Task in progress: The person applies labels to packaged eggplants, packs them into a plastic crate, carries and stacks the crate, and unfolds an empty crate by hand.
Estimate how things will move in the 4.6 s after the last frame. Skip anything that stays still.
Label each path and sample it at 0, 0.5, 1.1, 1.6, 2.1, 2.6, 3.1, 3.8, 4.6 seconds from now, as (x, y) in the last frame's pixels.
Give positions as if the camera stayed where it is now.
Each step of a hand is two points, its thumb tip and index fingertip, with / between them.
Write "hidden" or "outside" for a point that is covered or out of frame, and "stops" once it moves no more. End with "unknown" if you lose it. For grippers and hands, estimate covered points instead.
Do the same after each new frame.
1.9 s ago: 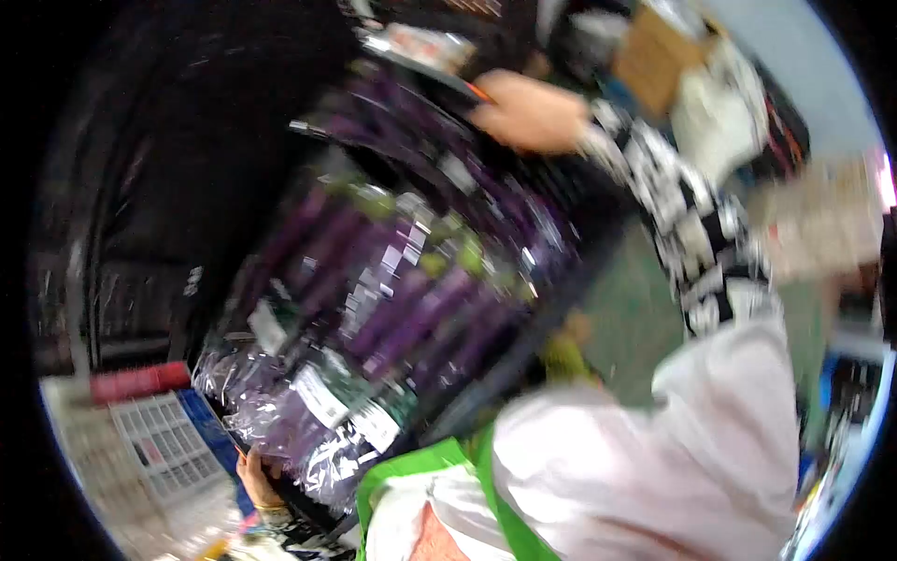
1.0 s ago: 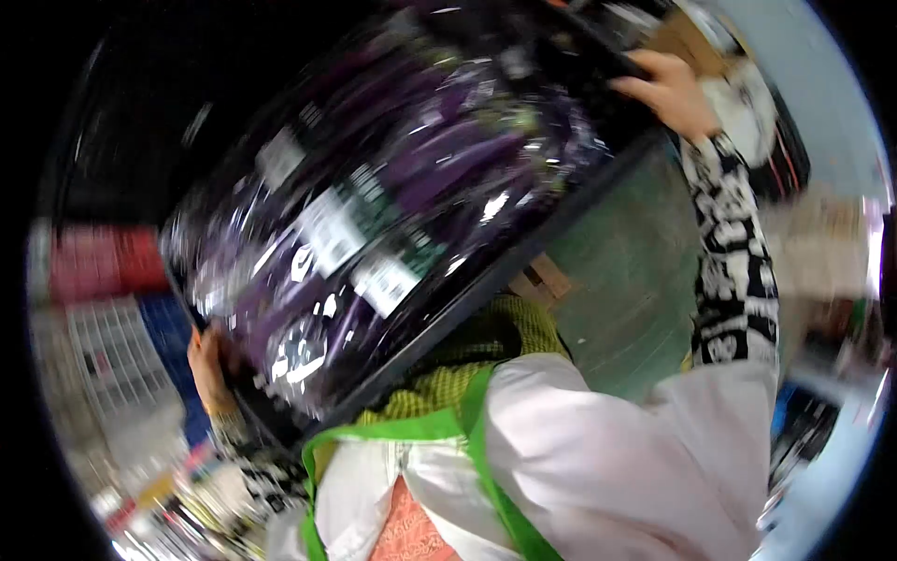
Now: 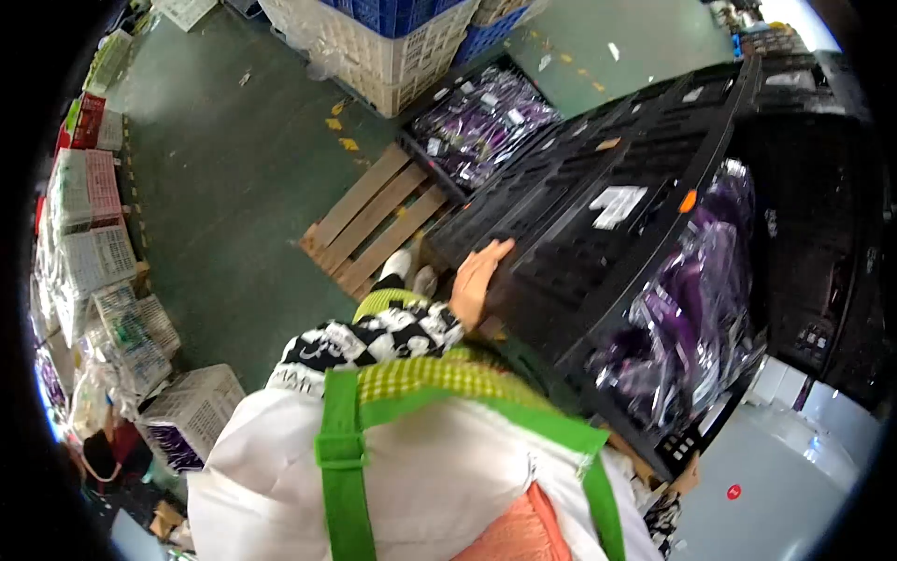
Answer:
black crate of packaged eggplants: (652, 288) outside outside outside outside outside outside hidden hidden
left hand: (492, 260)/(510, 245) (476, 253)/(483, 243) (173, 110)/(173, 93) (151, 40)/(151, 37) unknown
right hand: (698, 454)/(694, 448) (787, 296)/(779, 311) (202, 103)/(203, 102) (165, 36)/(161, 37) unknown

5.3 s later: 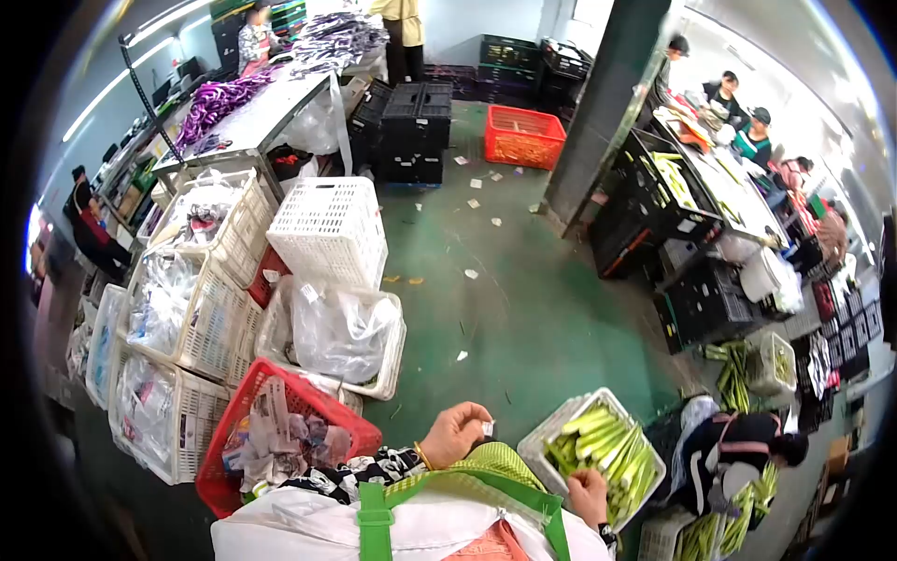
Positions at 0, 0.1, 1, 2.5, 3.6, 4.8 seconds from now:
empty black folding crate: (418, 104) (418, 104) (418, 104) (382, 94) (318, 216) (320, 208)
small white label scrap: (488, 428) (497, 365) hidden hidden hidden (281, 218)
left hand: (481, 423)/(489, 420) (483, 372)/(492, 368) (398, 129)/(399, 129) (375, 104)/(378, 106) (361, 169)/(363, 168) (280, 218)/(275, 226)
right hand: (570, 477)/(573, 476) (585, 409)/(587, 408) (465, 123)/(465, 122) (391, 82)/(394, 80) (324, 192)/(313, 205) (267, 180)/(256, 181)

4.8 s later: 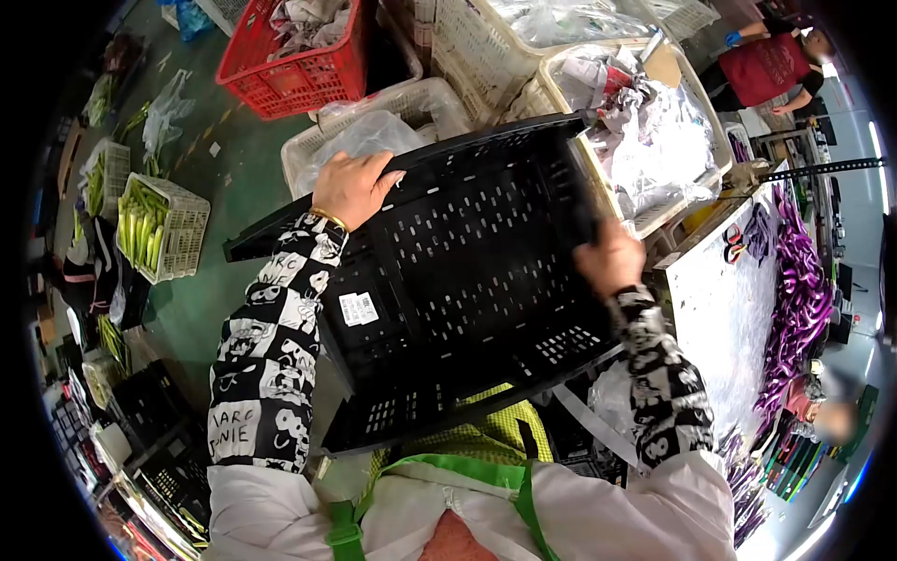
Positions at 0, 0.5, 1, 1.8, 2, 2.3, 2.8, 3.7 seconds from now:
empty black folding crate: (455, 288) (465, 271) (438, 284) (457, 283) (483, 272) (483, 272) (483, 272) hidden
small white label scrap: (398, 178) hidden hidden (326, 336) (329, 372) (405, 437) (599, 512) hidden
left hand: (398, 176)/(389, 155) (430, 326)/(420, 308) (308, 329)/(307, 303) (321, 331)/(320, 306) (327, 359)/(337, 356) (410, 426)/(409, 426) (611, 504)/(602, 508) (685, 472)/(683, 473)
right hand: (578, 249)/(597, 229) (612, 221)/(627, 204) (621, 226)/(637, 221) (538, 322)/(551, 323) (483, 449)/(490, 444) (499, 469)/(503, 464) (564, 492)/(562, 491) (665, 486)/(663, 484)

